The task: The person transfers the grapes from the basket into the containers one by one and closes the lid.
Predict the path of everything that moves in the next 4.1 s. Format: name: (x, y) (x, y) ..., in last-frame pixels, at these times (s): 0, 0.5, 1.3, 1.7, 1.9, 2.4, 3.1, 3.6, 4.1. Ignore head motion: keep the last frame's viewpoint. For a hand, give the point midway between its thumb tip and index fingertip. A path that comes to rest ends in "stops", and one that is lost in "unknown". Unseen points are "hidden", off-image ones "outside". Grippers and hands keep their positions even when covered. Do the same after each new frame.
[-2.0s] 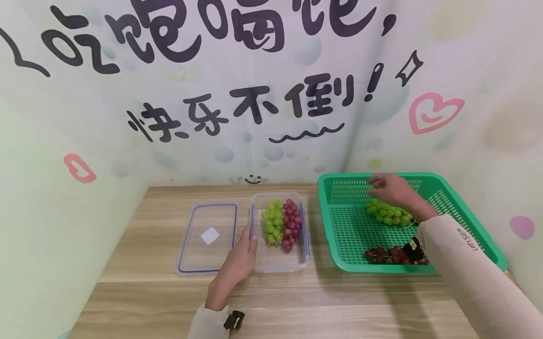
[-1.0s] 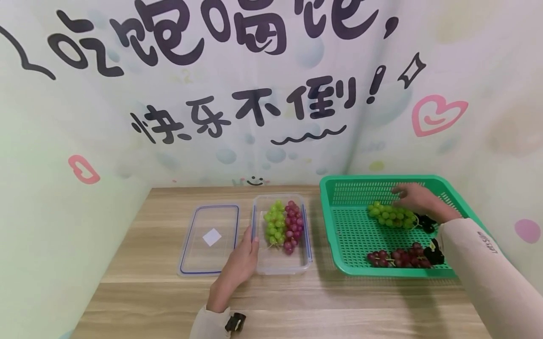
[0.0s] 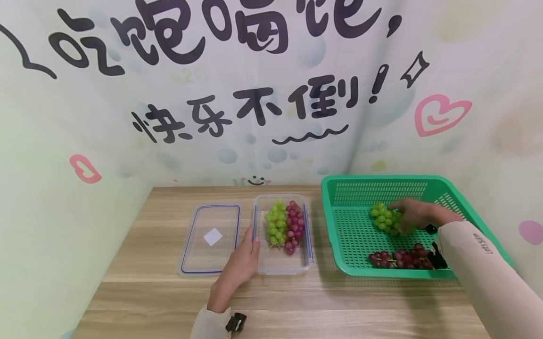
large bunch of green grapes: (391, 219) (392, 221) (391, 223) (389, 219) (386, 216) (379, 210) (372, 202) (369, 197) (364, 194)
right hand: (393, 219) (387, 220) (387, 220) (386, 215) (384, 212) (377, 205) (371, 198) (371, 192) (366, 190)

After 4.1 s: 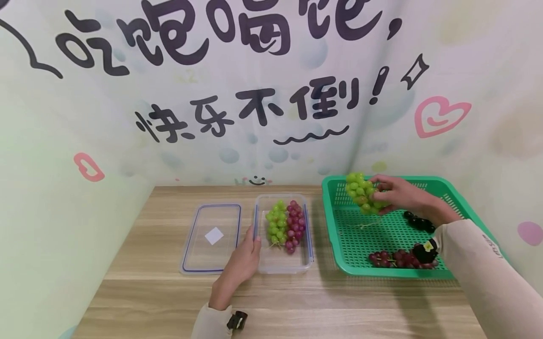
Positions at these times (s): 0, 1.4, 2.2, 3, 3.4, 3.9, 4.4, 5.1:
large bunch of green grapes: (364, 194) (331, 193) (307, 197) (286, 197) (280, 210) (279, 223) (279, 233) (279, 246)
right hand: (366, 190) (333, 195) (311, 198) (291, 199) (283, 208) (283, 225) (282, 234) (283, 246)

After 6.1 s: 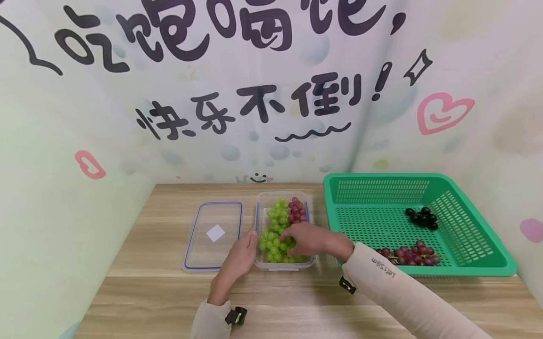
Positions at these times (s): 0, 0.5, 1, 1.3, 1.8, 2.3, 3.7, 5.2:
right hand: (282, 248) (283, 247) (289, 237) (291, 231) (297, 220) (316, 211) (374, 225) (411, 248)

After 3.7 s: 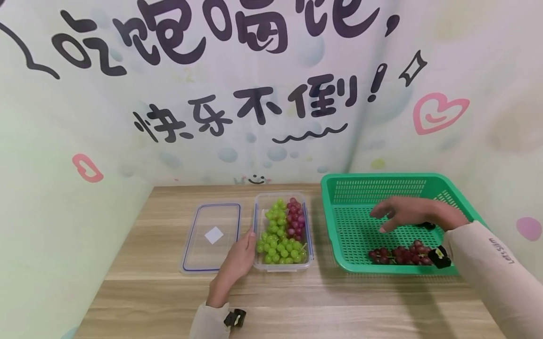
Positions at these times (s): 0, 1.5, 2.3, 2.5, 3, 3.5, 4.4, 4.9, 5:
bunch of red grapes: (403, 255) (406, 258) (406, 256) (407, 253) (398, 240) (384, 223) (366, 199) (347, 191) (344, 191)
right hand: (371, 225) (408, 248) (417, 254) (416, 253) (404, 243) (389, 226) (370, 204) (353, 197) (351, 197)

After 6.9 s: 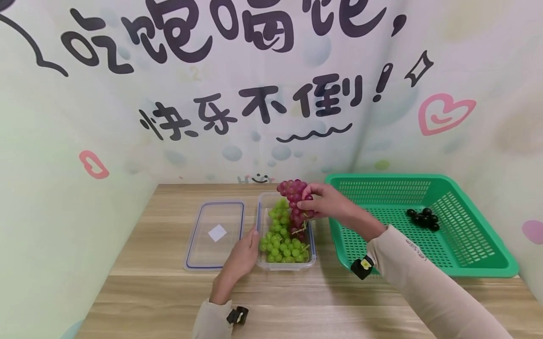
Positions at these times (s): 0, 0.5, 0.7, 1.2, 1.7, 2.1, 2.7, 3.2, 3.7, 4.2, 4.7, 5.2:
bunch of red grapes: (297, 199) (290, 204) (288, 207) (282, 212) (280, 215) (285, 216) stops
right hand: (299, 204) (288, 209) (285, 212) (278, 214) (278, 220) (287, 211) (296, 208) (303, 201) (314, 193) (331, 186) unknown

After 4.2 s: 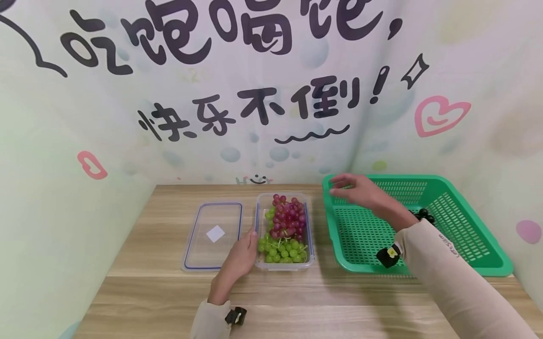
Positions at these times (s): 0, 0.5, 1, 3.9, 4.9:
small bunch of black grapes: (423, 217) (423, 217) (423, 217) (407, 224) (381, 204)

